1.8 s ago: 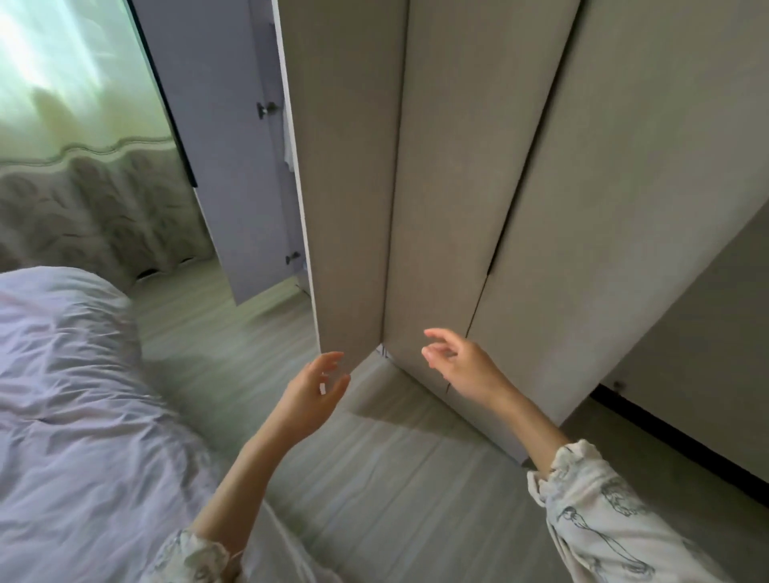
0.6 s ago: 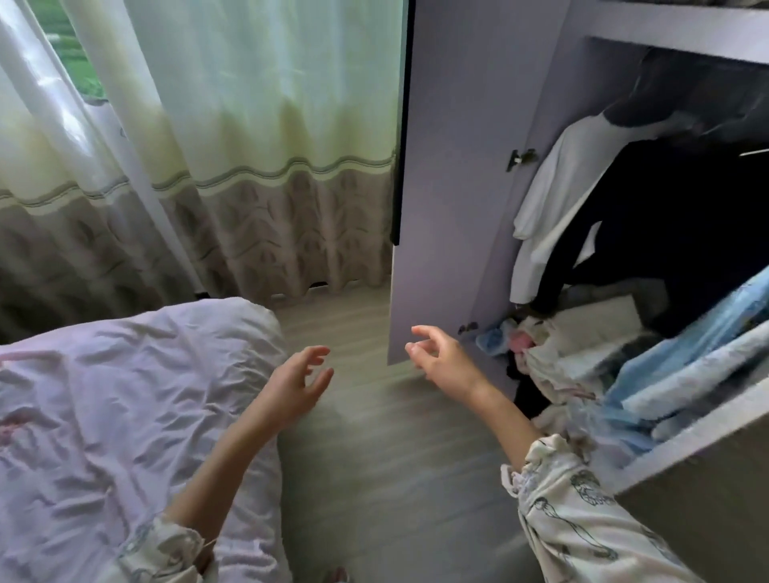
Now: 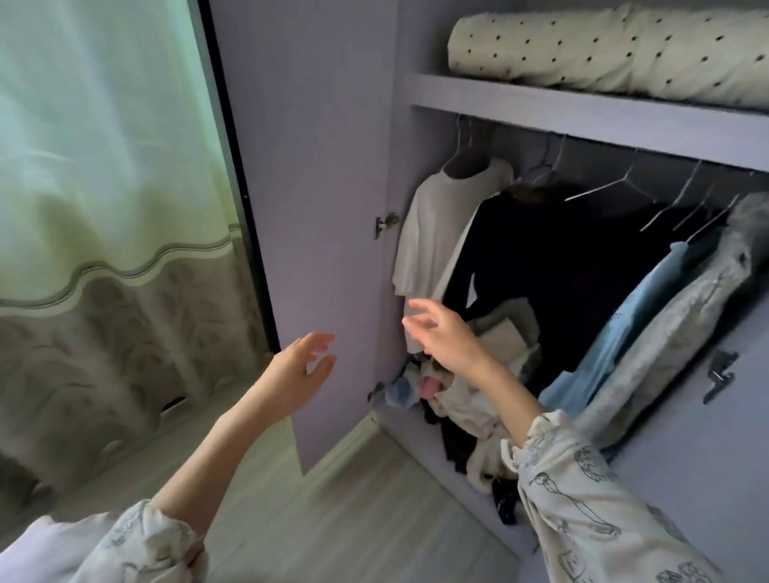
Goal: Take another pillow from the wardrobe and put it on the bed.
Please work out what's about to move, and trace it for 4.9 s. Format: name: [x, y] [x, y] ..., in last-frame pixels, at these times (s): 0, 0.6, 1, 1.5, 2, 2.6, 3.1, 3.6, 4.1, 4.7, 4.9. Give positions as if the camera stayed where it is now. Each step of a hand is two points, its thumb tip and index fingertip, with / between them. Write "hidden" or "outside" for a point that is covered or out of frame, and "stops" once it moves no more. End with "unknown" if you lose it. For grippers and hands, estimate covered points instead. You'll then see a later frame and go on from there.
cream pillow with black polka dots: [625, 54] [625, 54] [625, 54] [627, 48] [609, 41] [588, 43] [579, 46] [576, 46] [578, 36] [595, 34] [591, 54]
left hand: [331, 356]/[333, 337] [451, 153]/[456, 140] [527, 71]/[538, 39] [553, 70]/[576, 17] [540, 70]/[557, 29] [510, 132]/[521, 73] [521, 44]/[531, 20] [505, 87]/[507, 70] [506, 128]/[516, 100] [529, 44]/outside [527, 52]/outside
right hand: [402, 316]/[405, 300] [522, 116]/[528, 105] [587, 42]/[591, 24] [584, 79]/[616, 11] [585, 81]/[602, 34] [597, 94]/[594, 59] [559, 36]/[580, 40] [543, 99]/[568, 88] [568, 61]/[582, 69] [550, 104]/[575, 53] [548, 116]/[565, 67]

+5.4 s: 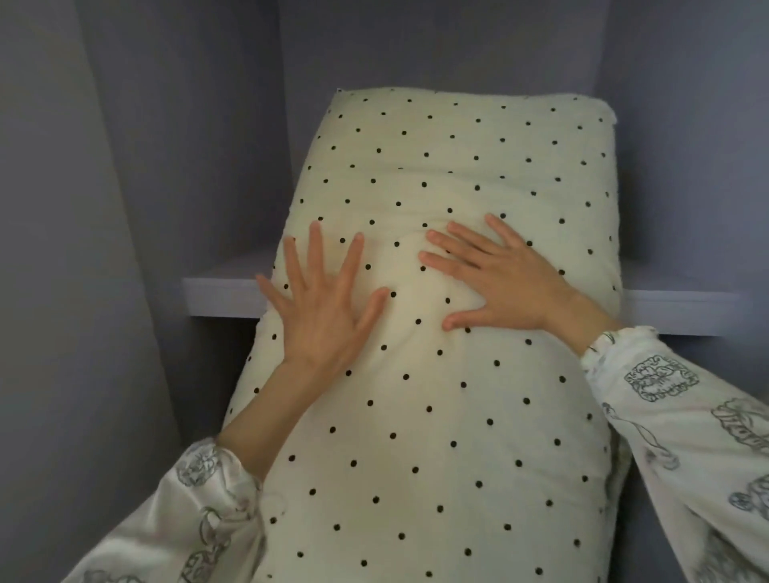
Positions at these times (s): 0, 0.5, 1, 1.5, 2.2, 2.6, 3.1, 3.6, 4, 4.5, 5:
cream pillow with black polka dots: [439, 343] [442, 318] [438, 317] [433, 318] [455, 465] outside hidden hidden hidden hidden hidden
left hand: [383, 286]/[353, 234] [384, 299]/[361, 248] [361, 270]/[280, 226] [359, 268]/[286, 227] [348, 424]/[212, 355] outside unknown
right hand: [441, 321]/[424, 247] [508, 280]/[531, 230] [504, 273]/[609, 228] [539, 273]/[601, 250] [555, 364]/[609, 306] outside/[598, 547] unknown

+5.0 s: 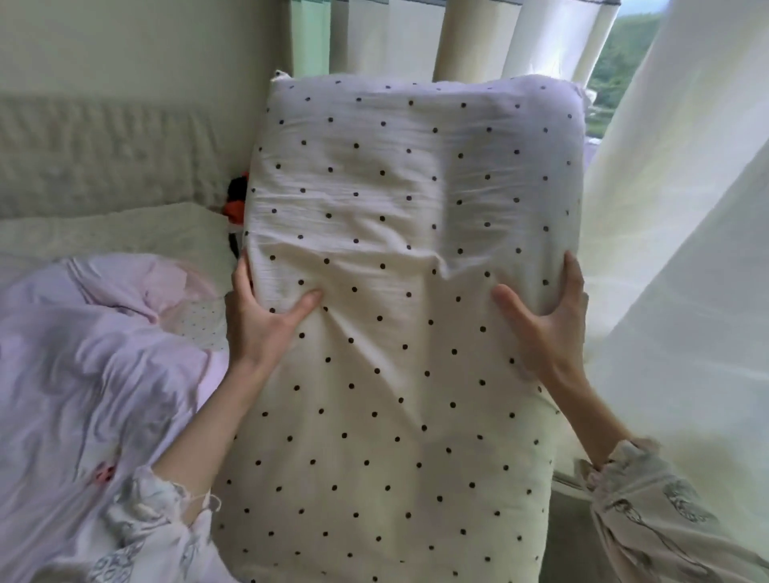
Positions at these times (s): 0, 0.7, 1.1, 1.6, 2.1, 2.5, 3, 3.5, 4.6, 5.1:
cream pillow with black polka dots: [402, 331] [303, 206] [255, 177] [228, 145] [217, 129] [182, 138] [122, 149] [115, 178] [101, 201] [97, 205]
left hand: [323, 290]/[252, 249] [246, 190]/[181, 175] [201, 162]/[143, 151] [185, 126]/[141, 120] [183, 116]/[145, 118] [148, 127]/[113, 133] [93, 154]/[70, 163] [89, 182]/[71, 198] [90, 206]/[67, 220] [112, 220]/[90, 234]
right hand: [497, 286]/[570, 245] [342, 166]/[365, 146] [283, 136]/[300, 123] [251, 114]/[270, 104] [225, 100]/[236, 90] [182, 107]/[187, 100] [107, 120]/[105, 112] [87, 157]/[81, 153] [81, 182]/[78, 187] [101, 185]/[98, 185]

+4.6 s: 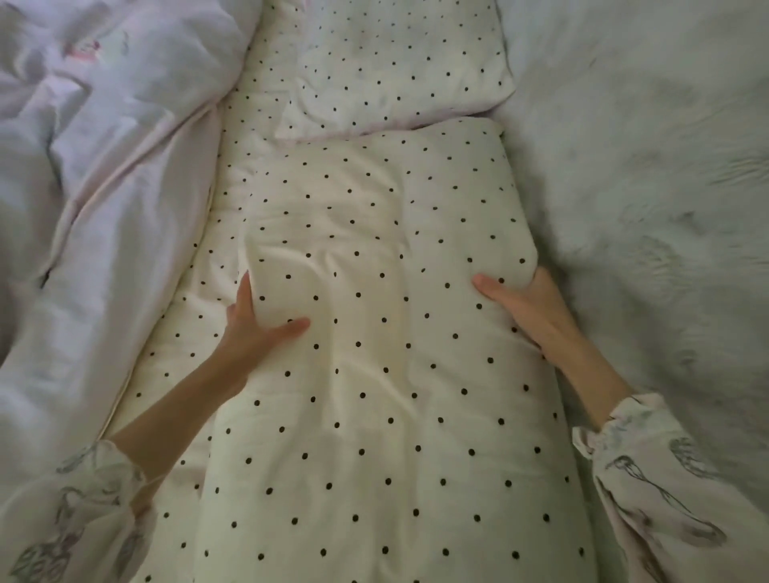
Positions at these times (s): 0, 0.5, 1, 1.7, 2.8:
cream pillow with black polka dots: [390, 343] [399, 328] [406, 319] [399, 338] [401, 344]
left hand: [312, 320]/[270, 270] [318, 373]/[267, 323] [308, 441]/[258, 402] outside/[221, 530] outside/[205, 538]
right hand: [470, 277]/[502, 269] [500, 332]/[539, 315] [500, 390]/[552, 378] outside/[588, 545] outside

